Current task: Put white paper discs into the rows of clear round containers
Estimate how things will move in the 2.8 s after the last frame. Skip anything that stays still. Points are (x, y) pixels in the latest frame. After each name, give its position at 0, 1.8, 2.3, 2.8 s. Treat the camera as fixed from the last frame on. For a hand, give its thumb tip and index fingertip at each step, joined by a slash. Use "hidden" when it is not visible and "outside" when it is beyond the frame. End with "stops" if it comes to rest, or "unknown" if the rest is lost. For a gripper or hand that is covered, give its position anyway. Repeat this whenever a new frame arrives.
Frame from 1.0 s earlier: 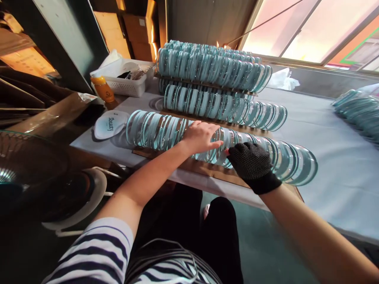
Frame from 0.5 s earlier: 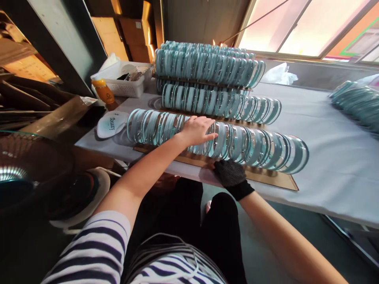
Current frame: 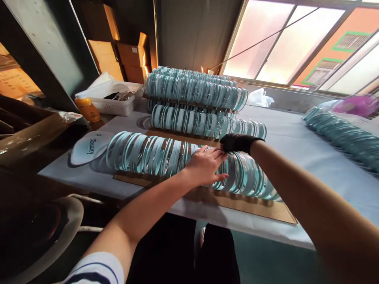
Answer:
left hand: (228, 176)/(227, 155) (244, 180)/(244, 159) (250, 178)/(251, 160) (260, 190)/(262, 165)

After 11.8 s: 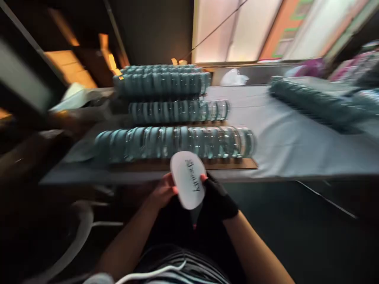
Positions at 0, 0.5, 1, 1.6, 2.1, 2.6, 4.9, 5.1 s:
stack of white paper discs: (189, 179) (187, 174) (190, 182) (186, 177) (188, 165) (190, 152) (188, 185) (186, 175)
white printed paper disc: hidden hidden hidden hidden (60, 127) (79, 150) stops
left hand: (178, 191)/(188, 172) (177, 177)/(183, 175) (175, 192)/(188, 181) (178, 178)/(178, 183) (38, 133)/(32, 126) (113, 147)/(114, 137) (180, 195)/(186, 182) (180, 181)/(181, 173)

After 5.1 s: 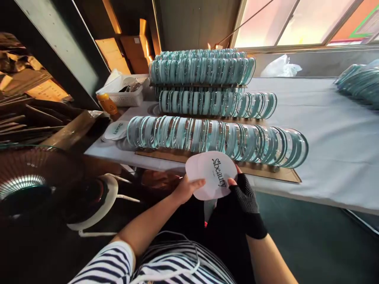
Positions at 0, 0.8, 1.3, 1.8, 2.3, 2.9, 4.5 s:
stack of white paper discs: (211, 175) (316, 99) (306, 117) (308, 116) (297, 109) (284, 102) (282, 112)
white printed paper disc: hidden (352, 181) (299, 161) hidden hidden hidden hidden
white printed paper disc: hidden hidden hidden hidden (329, 119) (310, 178) hidden
left hand: (205, 181)/(206, 171) (304, 106)/(302, 104) (303, 115)/(299, 113) (304, 117)/(297, 115) unknown
right hand: (229, 179)/(234, 167) outside (314, 160)/(316, 161) (292, 160)/(281, 161) (354, 137)/(376, 126) (334, 188)/(335, 189) (317, 130)/(319, 124)

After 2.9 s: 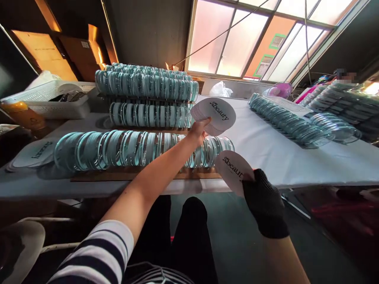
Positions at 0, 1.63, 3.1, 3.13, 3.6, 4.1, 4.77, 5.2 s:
stack of white paper discs: (213, 115) (213, 123) (193, 119) (194, 119) (193, 120) (195, 130) (182, 116) (180, 117)
white printed paper disc: hidden hidden hidden hidden hidden (201, 128) (189, 160) (186, 154)
left hand: (211, 119)/(211, 115) (212, 126)/(211, 122) (193, 120)/(190, 118) (193, 120)/(190, 117) (194, 121)/(193, 120) (192, 134)/(191, 130) (181, 117)/(179, 111) (179, 118)/(177, 114)
right hand: (246, 176)/(248, 176) (233, 136)/(236, 131) (199, 157)/(200, 161) (199, 158)/(199, 163) (194, 157)/(196, 163) (214, 137)/(220, 126) (194, 163)/(195, 154) (191, 154)/(192, 156)

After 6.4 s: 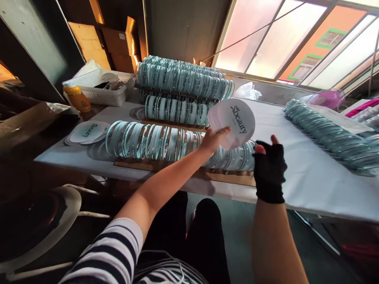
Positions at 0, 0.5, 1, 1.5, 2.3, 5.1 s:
stack of white paper discs: (232, 123) (229, 123) (205, 113) (205, 115) (210, 122) (106, 123)
white printed paper disc: hidden (283, 131) (209, 151) hidden hidden hidden
left hand: (231, 126)/(231, 124) (226, 125)/(226, 123) (204, 115)/(203, 111) (204, 115)/(201, 111) (212, 129)/(210, 127) (107, 128)/(102, 121)
right hand: (256, 143)/(263, 136) (274, 149)/(297, 143) (211, 158)/(214, 148) (207, 156)/(207, 158) (228, 138)/(236, 128) unknown

